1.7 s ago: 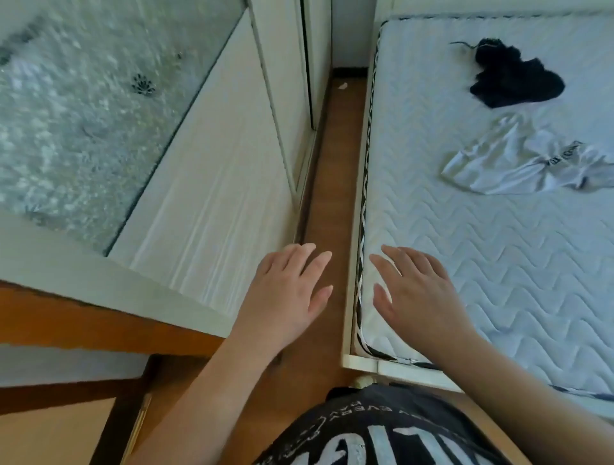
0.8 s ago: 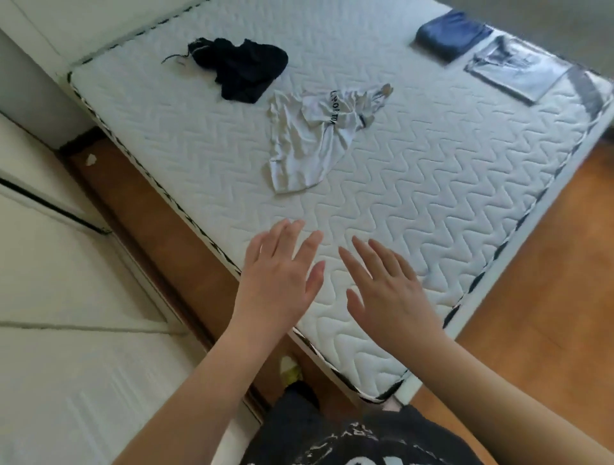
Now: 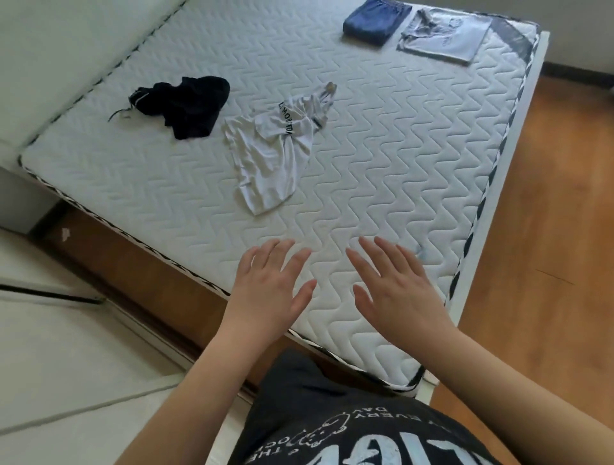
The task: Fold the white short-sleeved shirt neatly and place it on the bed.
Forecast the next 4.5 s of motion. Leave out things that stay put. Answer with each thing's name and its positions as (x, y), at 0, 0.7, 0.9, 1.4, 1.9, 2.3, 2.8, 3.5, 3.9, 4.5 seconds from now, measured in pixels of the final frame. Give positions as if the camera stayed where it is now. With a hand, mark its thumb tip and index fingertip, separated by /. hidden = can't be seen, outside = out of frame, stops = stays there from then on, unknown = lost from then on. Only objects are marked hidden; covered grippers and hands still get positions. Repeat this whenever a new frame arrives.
white short-sleeved shirt: (278, 146) (278, 146) (278, 146) (278, 146) (278, 146) (278, 146) (278, 146) (272, 153) (267, 154) (263, 169)
left hand: (309, 281)/(303, 250) (190, 208)/(197, 175) (188, 200)/(193, 168) (176, 185)/(180, 157) (152, 151)/(162, 129) (176, 167)/(191, 151) (206, 181)/(219, 170) (241, 182)/(252, 181) (243, 195)/(242, 196) (240, 199)/(252, 187)
right hand: (357, 285)/(354, 250) (230, 222)/(233, 188) (225, 213)/(228, 180) (217, 188)/(214, 156) (176, 166)/(183, 142) (185, 174)/(203, 158) (228, 201)/(238, 186) (263, 212)/(268, 203) (277, 225)/(277, 225) (237, 231)/(241, 232)

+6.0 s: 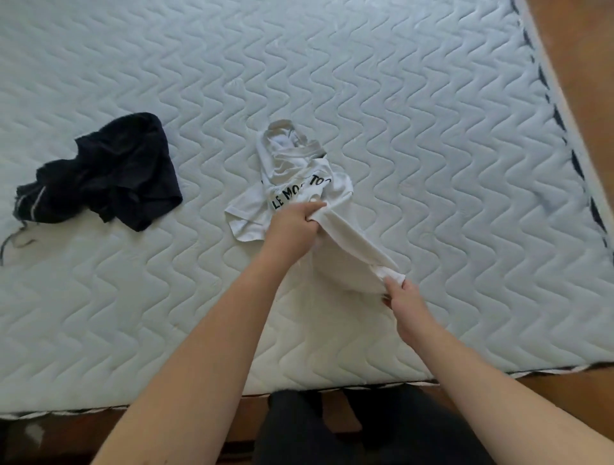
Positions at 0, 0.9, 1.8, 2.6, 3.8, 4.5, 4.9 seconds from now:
white short-sleeved shirt: (312, 197) (329, 161) (336, 143) outside (354, 240) (356, 244) (360, 249)
left hand: (316, 223)/(326, 202) outside outside outside (239, 362)/(237, 363) (246, 371)/(238, 370) (277, 300)/(275, 288)
right hand: (384, 278)/(377, 276) outside outside outside (492, 347)/(497, 350) (492, 361)/(503, 355) (422, 290)/(427, 277)

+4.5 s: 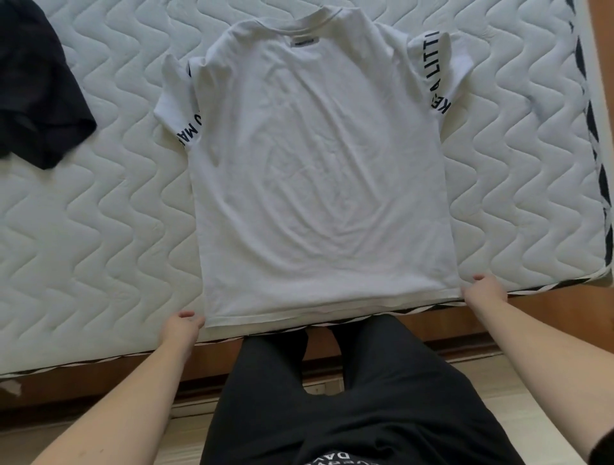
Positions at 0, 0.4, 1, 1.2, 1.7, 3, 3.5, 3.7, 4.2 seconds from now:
white short-sleeved shirt: (321, 173) (326, 178) (326, 178) (326, 178) (326, 178) (297, 147) (291, 138) (296, 140) (290, 138)
left hand: (204, 318)/(196, 317) (229, 242)/(226, 228) (242, 139)/(243, 122) (243, 143)/(244, 123) (243, 144)/(246, 122) (145, 140)/(138, 130) (177, 75)/(172, 84) (190, 76)/(186, 77) (163, 127)/(158, 121)
right hand: (461, 287)/(472, 280) (393, 219)/(399, 205) (287, 118)/(293, 96) (263, 89)/(261, 65) (241, 73)/(246, 49) (243, 76)/(246, 50) stops

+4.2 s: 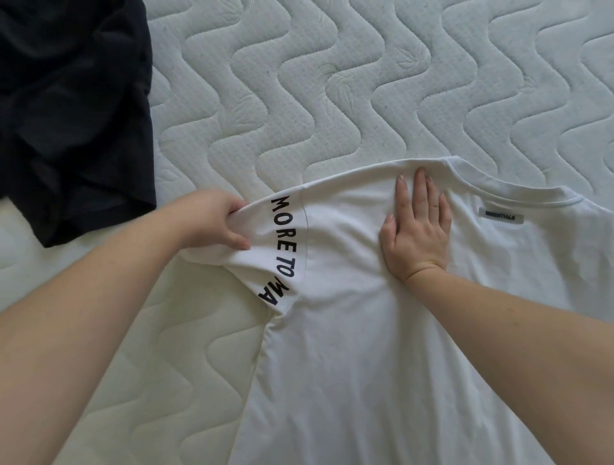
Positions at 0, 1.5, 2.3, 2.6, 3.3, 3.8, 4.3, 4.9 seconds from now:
white short-sleeved shirt: (436, 355) (428, 366) (417, 378) (419, 385) (418, 365) (429, 351) stops
left hand: (251, 247)/(246, 232) (240, 302)/(240, 300) (259, 316)/(204, 285) (250, 314)/(196, 296) (269, 345)/(274, 329) (317, 278)/(298, 239) (317, 276)/(297, 237) (316, 277)/(304, 236)
right hand: (391, 216)/(405, 176) (369, 220)/(386, 173) (280, 333)/(281, 278) (277, 332)/(277, 293) (316, 303)/(298, 284) (332, 232)/(333, 192) (371, 216)/(378, 179) (381, 224)/(391, 184)

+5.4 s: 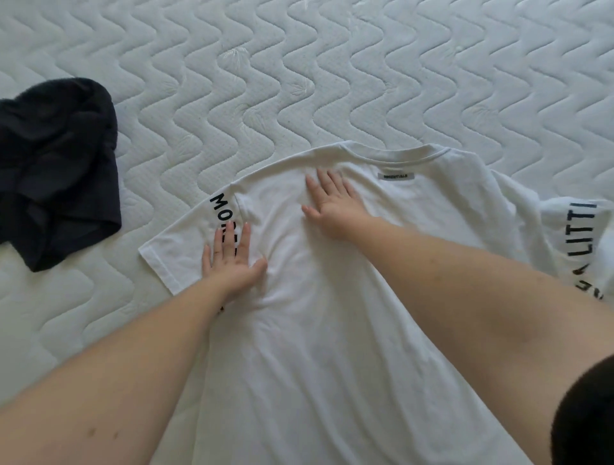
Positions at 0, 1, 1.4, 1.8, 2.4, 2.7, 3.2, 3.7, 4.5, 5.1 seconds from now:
white short-sleeved shirt: (374, 326) (407, 291) (415, 289) (423, 284) (427, 279) (415, 286) (415, 283) (413, 281) (458, 334) (465, 342)
left hand: (260, 259)/(244, 225) (521, 248)/(512, 213) (514, 248)/(509, 210) (514, 251)/(499, 214) (508, 253)/(488, 215) (506, 253)/(487, 217) (507, 256)/(495, 216) (515, 257)/(501, 211) (576, 211)/(561, 199) (577, 200)/(564, 192)
right hand: (307, 204)/(311, 173) (586, 236)/outside outside outside (547, 189)/(551, 196) (492, 175)/(496, 171) outside/(606, 266) outside/(613, 314) outside (583, 335)/outside

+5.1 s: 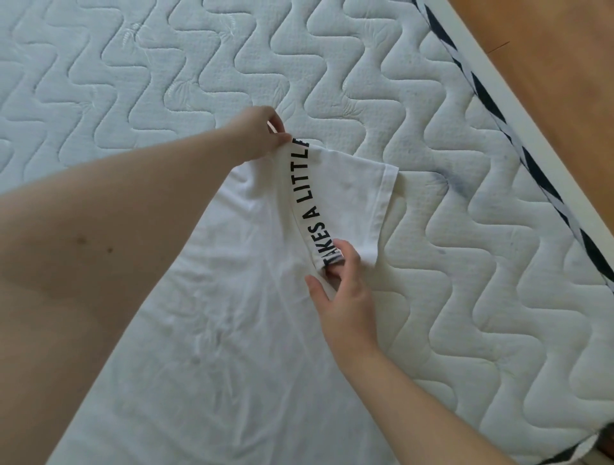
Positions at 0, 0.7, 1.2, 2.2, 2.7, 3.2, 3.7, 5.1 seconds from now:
white short-sleeved shirt: (230, 331) (216, 352) (216, 362) (165, 291) (166, 294) (171, 297) (167, 294) (214, 323)
left hand: (291, 135)/(279, 133) (273, 220)/(280, 203) (298, 225)/(299, 194) (233, 203)/(208, 171) (237, 205)/(210, 179) (237, 204)/(211, 179) (240, 205)/(219, 175) (226, 194)/(210, 163)
right hand: (306, 276)/(329, 239) (328, 284)/(325, 274) (316, 304)/(316, 274) (273, 145)/(281, 140) (215, 147)/(224, 141) (193, 143)/(205, 134) (222, 156)/(234, 136) (341, 241)/(374, 232)

